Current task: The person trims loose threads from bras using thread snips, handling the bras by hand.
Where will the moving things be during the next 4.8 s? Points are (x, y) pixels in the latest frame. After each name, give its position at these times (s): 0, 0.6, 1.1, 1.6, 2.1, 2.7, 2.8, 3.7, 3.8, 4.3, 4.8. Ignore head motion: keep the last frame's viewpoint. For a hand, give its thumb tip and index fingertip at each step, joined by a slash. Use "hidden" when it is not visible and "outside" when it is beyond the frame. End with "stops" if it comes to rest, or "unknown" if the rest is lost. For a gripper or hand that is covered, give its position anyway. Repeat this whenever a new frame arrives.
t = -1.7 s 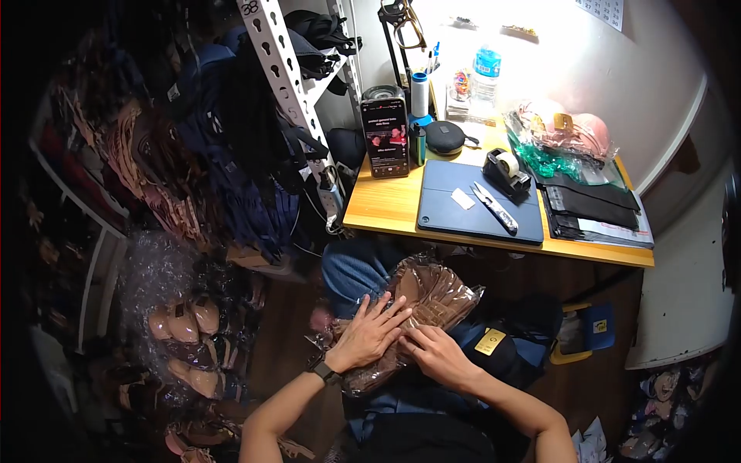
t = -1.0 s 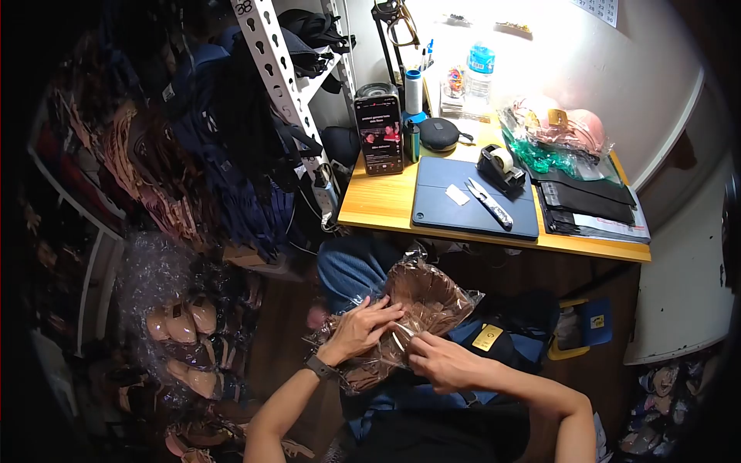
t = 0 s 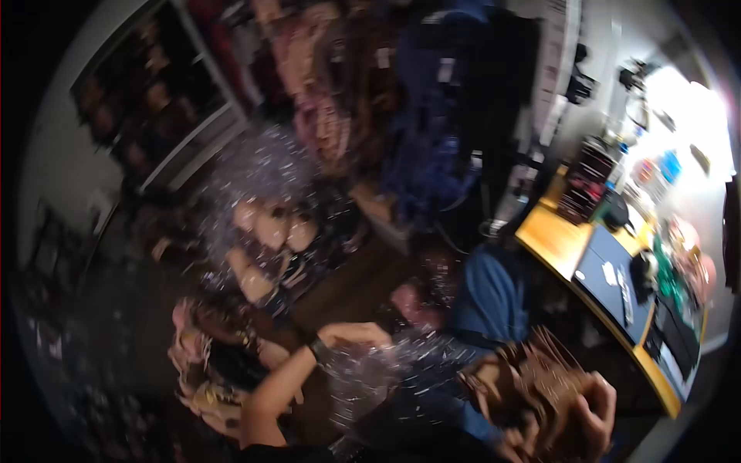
bundle of brown bras: (535, 396) (541, 390) (590, 354) (592, 354) (631, 352) (652, 394) (616, 393) (599, 389) stops
clear plastic bag: (388, 373) (251, 220) hidden hidden hidden hidden hidden hidden hidden hidden hidden
bundle of pink bras: (691, 257) (691, 257) (691, 257) (691, 257) (691, 257) (691, 257) (691, 257) hidden (698, 305) (518, 332) (515, 332)
clear plastic bag: (689, 255) (689, 255) (689, 255) (689, 255) (689, 255) (689, 255) (689, 255) hidden (707, 308) (523, 336) (521, 337)
left hand: (376, 342)/(382, 354) (277, 244)/(258, 238) (589, 412)/(600, 402) (566, 390)/(583, 372) (603, 401)/(615, 357) (484, 309)/(508, 296) (439, 322)/(453, 309) (559, 355)/(563, 306) (598, 363)/(603, 304) (490, 362)/(511, 339) (490, 374)/(513, 336)
right hand: (577, 396)/(581, 383) (571, 413)/(580, 393) (615, 392)/(622, 379) (593, 410)/(610, 379) (605, 407)/(611, 373) (626, 453)/(620, 445) (615, 429)/(608, 423) unknown

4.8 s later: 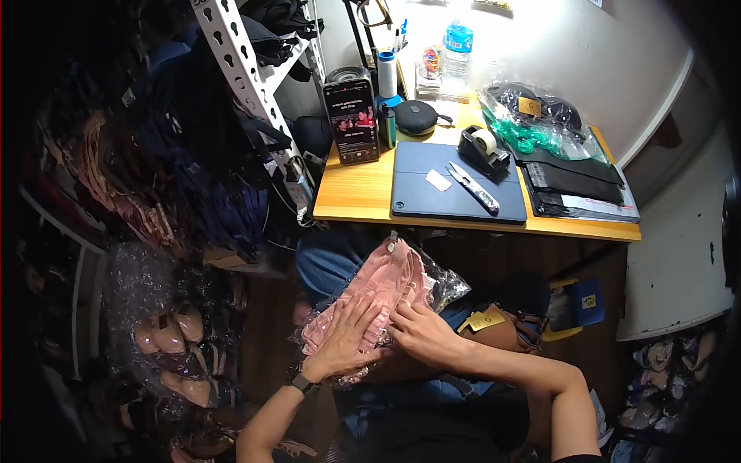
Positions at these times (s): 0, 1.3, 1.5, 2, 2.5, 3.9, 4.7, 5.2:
bundle of pink bras: (370, 303) (360, 339) (458, 290) (505, 273) (507, 327) (502, 337) (441, 348) (441, 348)
clear plastic bag: (382, 303) (359, 344) (313, 405) (89, 418) hidden hidden hidden hidden
bundle of black bras: (535, 109) (535, 109) (535, 109) (535, 109) (535, 109) (535, 109) (537, 107) (568, 74)
clear plastic bag: (535, 111) (535, 111) (535, 111) (535, 111) (535, 111) (535, 111) (540, 111) (568, 73)
left hand: (387, 349)/(380, 304) (309, 302)/(338, 303) (268, 392)/(299, 389) (129, 389)/(115, 402) (467, 365)/(465, 362) (314, 339)/(322, 318) (296, 334)/(293, 326) (307, 325)/(305, 314)
right hand: (400, 341)/(390, 322) (382, 330)/(368, 292) (421, 333)/(419, 288) (440, 349)/(444, 319) (490, 342)/(496, 320) (565, 359)/(546, 352) (519, 128)/(520, 114) (592, 61)/(590, 63)

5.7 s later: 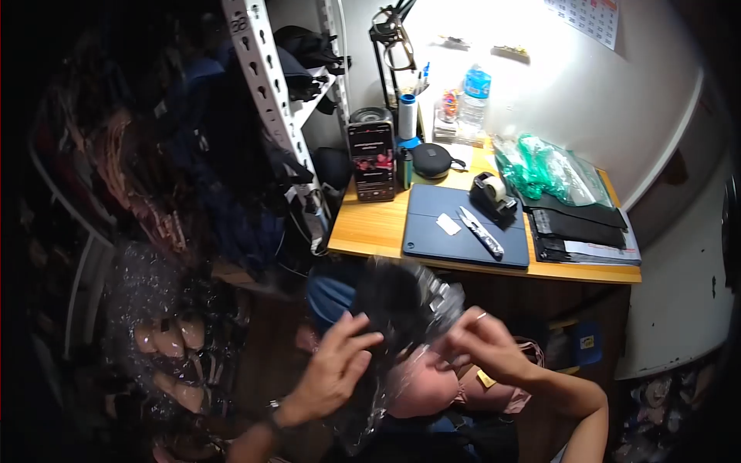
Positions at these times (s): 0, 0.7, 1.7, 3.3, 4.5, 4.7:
bundle of black bras: (388, 324) (386, 349) (382, 353) (490, 376) (516, 375) (435, 398)
clear plastic bag: (394, 330) (389, 349) (394, 354) hidden hidden hidden
left hand: (370, 362)/(374, 334) (393, 414)/(383, 347) (351, 335)/(362, 333) (319, 347)/(309, 322) (322, 342)/(348, 333) (298, 391)/(298, 369)
right hand: (462, 326)/(462, 325) (402, 396)/(396, 384) (434, 422)/(422, 406) (498, 403)/(500, 394) (568, 416)/(578, 398) (464, 406)/(472, 388)

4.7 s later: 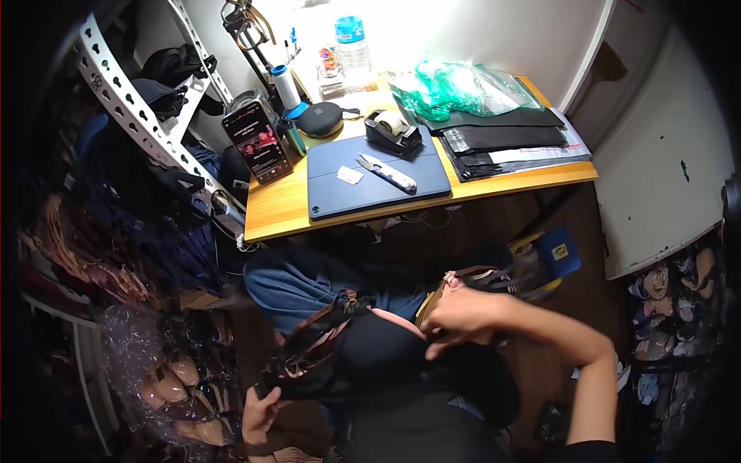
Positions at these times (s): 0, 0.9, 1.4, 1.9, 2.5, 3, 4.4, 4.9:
bundle of black bras: (399, 359) (418, 347) (401, 355) (412, 339) (395, 333) (375, 324) (387, 328) (391, 327)
small white card: (350, 175) (350, 175) (350, 175) (350, 175) (350, 175) (348, 176) (399, 319) (411, 329)
silver thread snips: (388, 174) (388, 174) (388, 174) (388, 174) (388, 174) (377, 152) stops
left hand: (275, 390)/(270, 369) (368, 377)/(355, 367) (281, 339)/(269, 332) (423, 360)/(389, 310) (383, 310)/(401, 309) (364, 309)/(390, 302) (412, 340)/(416, 330) (419, 347)/(420, 338)
right hand: (434, 359)/(439, 337) (504, 339)/(506, 327) (494, 336)/(499, 327) (505, 337)/(504, 330) (401, 293)/(402, 284) (361, 174)/(367, 167) (422, 328)/(408, 315) (430, 334)/(420, 325)

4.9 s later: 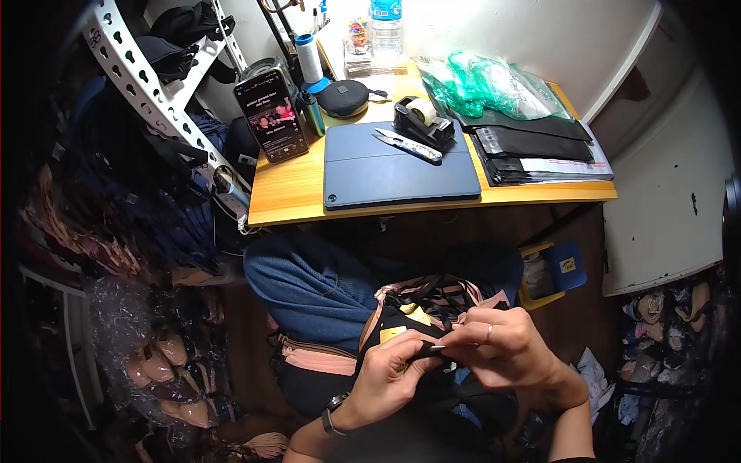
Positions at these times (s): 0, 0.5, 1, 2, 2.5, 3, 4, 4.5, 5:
bundle of black bras: (411, 339) (414, 340) (420, 340) (426, 347) (432, 356) (416, 342) (416, 339) stops
small white card: (438, 347) (448, 350) (470, 324) (483, 359) (489, 379) (464, 350) (479, 362) (488, 366) (487, 364)
left hand: (437, 360)/(439, 351) (441, 358)/(440, 352) (445, 357)/(450, 354) (426, 331)/(409, 300) (458, 364)/(464, 359) (461, 365)/(466, 354) (464, 369)/(464, 362) (467, 373)/(469, 370) (405, 318)/(372, 281)
right hand: (453, 351)/(447, 342) (462, 358)/(454, 348) (488, 328)/(485, 318) (505, 336)/(504, 330) (493, 378)/(493, 368) (477, 355)/(473, 343) (488, 369)/(482, 359) (496, 370)/(491, 361) (505, 318)/(504, 311)

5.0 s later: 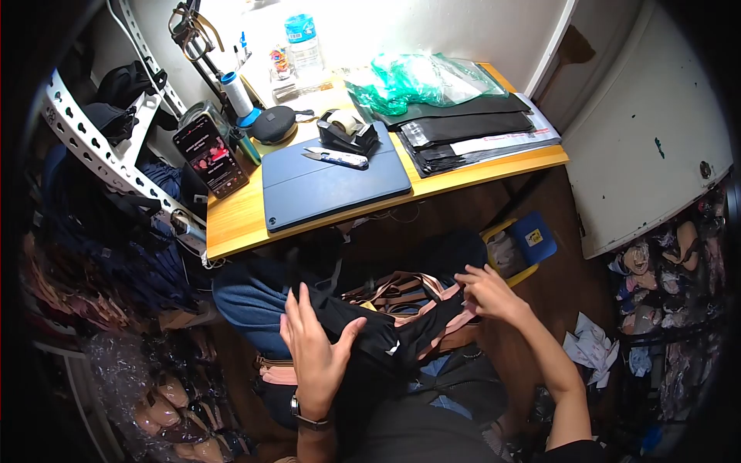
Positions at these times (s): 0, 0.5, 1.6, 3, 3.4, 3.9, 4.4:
bundle of pink bras: (426, 303) (426, 303) (426, 303) (438, 318) (433, 321) (429, 323) (430, 317)
bundle of black bras: (382, 336) (374, 335) (349, 335) (367, 331) (332, 331) stops
small white card: (440, 352) (443, 350) (401, 344) hidden hidden (424, 374) (416, 338)
left hand: (357, 320)/(319, 290) (425, 348)/(417, 343) (411, 360)/(414, 351) (389, 334)/(377, 306) (362, 319)/(330, 288) (415, 351)/(424, 336) (420, 357)/(425, 346)
right hand: (474, 303)/(472, 297) (452, 357)/(447, 349) (425, 347)/(410, 337) (480, 298)/(477, 291) (490, 318)/(486, 311) (436, 380)/(428, 370) (434, 346)/(424, 332)

